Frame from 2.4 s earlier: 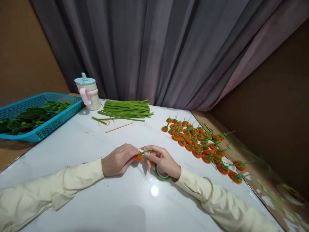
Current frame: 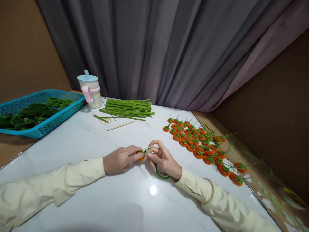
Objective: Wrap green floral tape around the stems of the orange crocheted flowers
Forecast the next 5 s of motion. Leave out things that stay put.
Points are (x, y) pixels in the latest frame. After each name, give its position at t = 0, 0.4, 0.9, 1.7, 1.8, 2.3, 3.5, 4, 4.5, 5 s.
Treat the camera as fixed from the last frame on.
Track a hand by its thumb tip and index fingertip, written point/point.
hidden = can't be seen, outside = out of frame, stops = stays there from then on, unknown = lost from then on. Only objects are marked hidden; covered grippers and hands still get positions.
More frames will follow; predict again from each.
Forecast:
right hand: (149, 153)/(151, 149) (147, 152)/(149, 149) (145, 153)/(148, 153) (145, 156)/(148, 155) (145, 156)/(147, 155) (146, 155)/(147, 155) (145, 156)/(147, 156) (146, 156)/(147, 156) (146, 160)/(147, 159) (147, 158)/(147, 159)

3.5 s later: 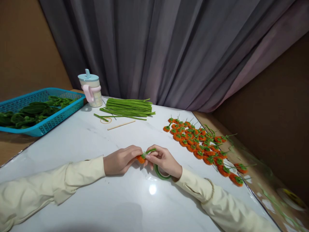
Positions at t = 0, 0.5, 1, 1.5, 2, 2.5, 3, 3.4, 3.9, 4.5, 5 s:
left hand: (135, 158)/(146, 155) (137, 156)/(145, 156) (137, 158)/(145, 159) (136, 161)/(146, 159) (137, 164)/(147, 160) (137, 162)/(146, 160) (144, 160)/(145, 159) (144, 160)/(144, 161) (143, 158)/(142, 158) (141, 159)/(140, 163) (141, 163)/(140, 164)
right hand: (146, 156)/(147, 155) (146, 156)/(147, 155) (146, 159)/(148, 159) (147, 158)/(147, 159) (147, 160)/(147, 156) (144, 159)/(146, 160) (147, 156)/(147, 158) (147, 159)/(146, 159) (147, 160)/(146, 162) (151, 167)/(143, 163) (150, 168)/(144, 165)

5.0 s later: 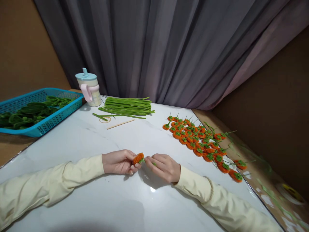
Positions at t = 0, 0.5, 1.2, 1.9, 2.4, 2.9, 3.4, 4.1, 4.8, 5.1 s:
orange crocheted flower with green stem: (139, 159) (140, 155) (138, 162) (138, 158) (136, 169) (135, 170) (136, 170) (136, 157) (135, 156) (133, 162)
left hand: (140, 161)/(140, 162) (140, 164)/(145, 155) (143, 155)/(141, 160) (143, 161)/(142, 164) (141, 165)/(141, 168) (145, 166)/(140, 167) (144, 164)/(141, 169) (142, 159)/(139, 161) (145, 162)/(141, 166) (142, 158)/(140, 167)
right hand: (150, 166)/(144, 163) (145, 157)/(146, 160) (150, 162)/(143, 161) (144, 160)/(144, 162) (144, 165)/(143, 167) (144, 164)/(142, 166) (145, 164)/(143, 166) (143, 159)/(142, 159) (145, 160)/(143, 161) (149, 161)/(142, 161)

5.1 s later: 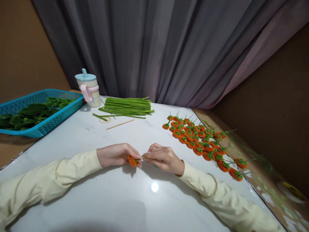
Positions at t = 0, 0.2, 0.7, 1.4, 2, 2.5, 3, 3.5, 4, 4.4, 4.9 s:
orange crocheted flower with green stem: (133, 161) (134, 155) (139, 159) (132, 162) (135, 158) hidden hidden hidden hidden hidden hidden
left hand: (141, 158)/(140, 166) (146, 163)/(140, 159) (141, 155)/(139, 162) (141, 155)/(137, 164) (136, 150)/(136, 159) (140, 155)/(135, 161) (136, 154)/(137, 162) (141, 154)/(135, 161) (137, 152)/(135, 160) (140, 153)/(135, 160) (138, 154)/(136, 162)

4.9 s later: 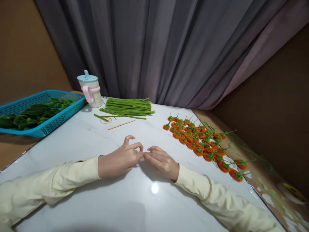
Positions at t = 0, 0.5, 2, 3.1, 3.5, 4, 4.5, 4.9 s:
left hand: (139, 155)/(137, 162) (139, 151)/(138, 159) (140, 153)/(138, 162) (143, 153)/(137, 163) (140, 153)/(140, 158) (140, 155)/(137, 162) (133, 152)/(139, 159) (144, 156)/(138, 163)

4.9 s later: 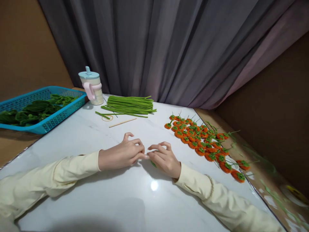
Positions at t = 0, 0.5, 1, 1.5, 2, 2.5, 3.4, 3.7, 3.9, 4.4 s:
left hand: (145, 154)/(139, 161) (142, 154)/(138, 163) (143, 155)/(141, 159) (135, 155)/(137, 161) (135, 148)/(138, 157) (144, 154)/(140, 161) (143, 172)/(144, 177) (144, 176)/(144, 180) (144, 178)/(144, 182) (145, 179)/(143, 187)
right hand: (151, 155)/(146, 158) (151, 159)/(144, 159) (151, 155)/(147, 156) (150, 160)/(145, 160) (144, 157)/(142, 156) (142, 160)/(140, 162) (145, 177)/(149, 178) (143, 178)/(156, 182) (145, 181)/(157, 183) (151, 188)/(155, 189)

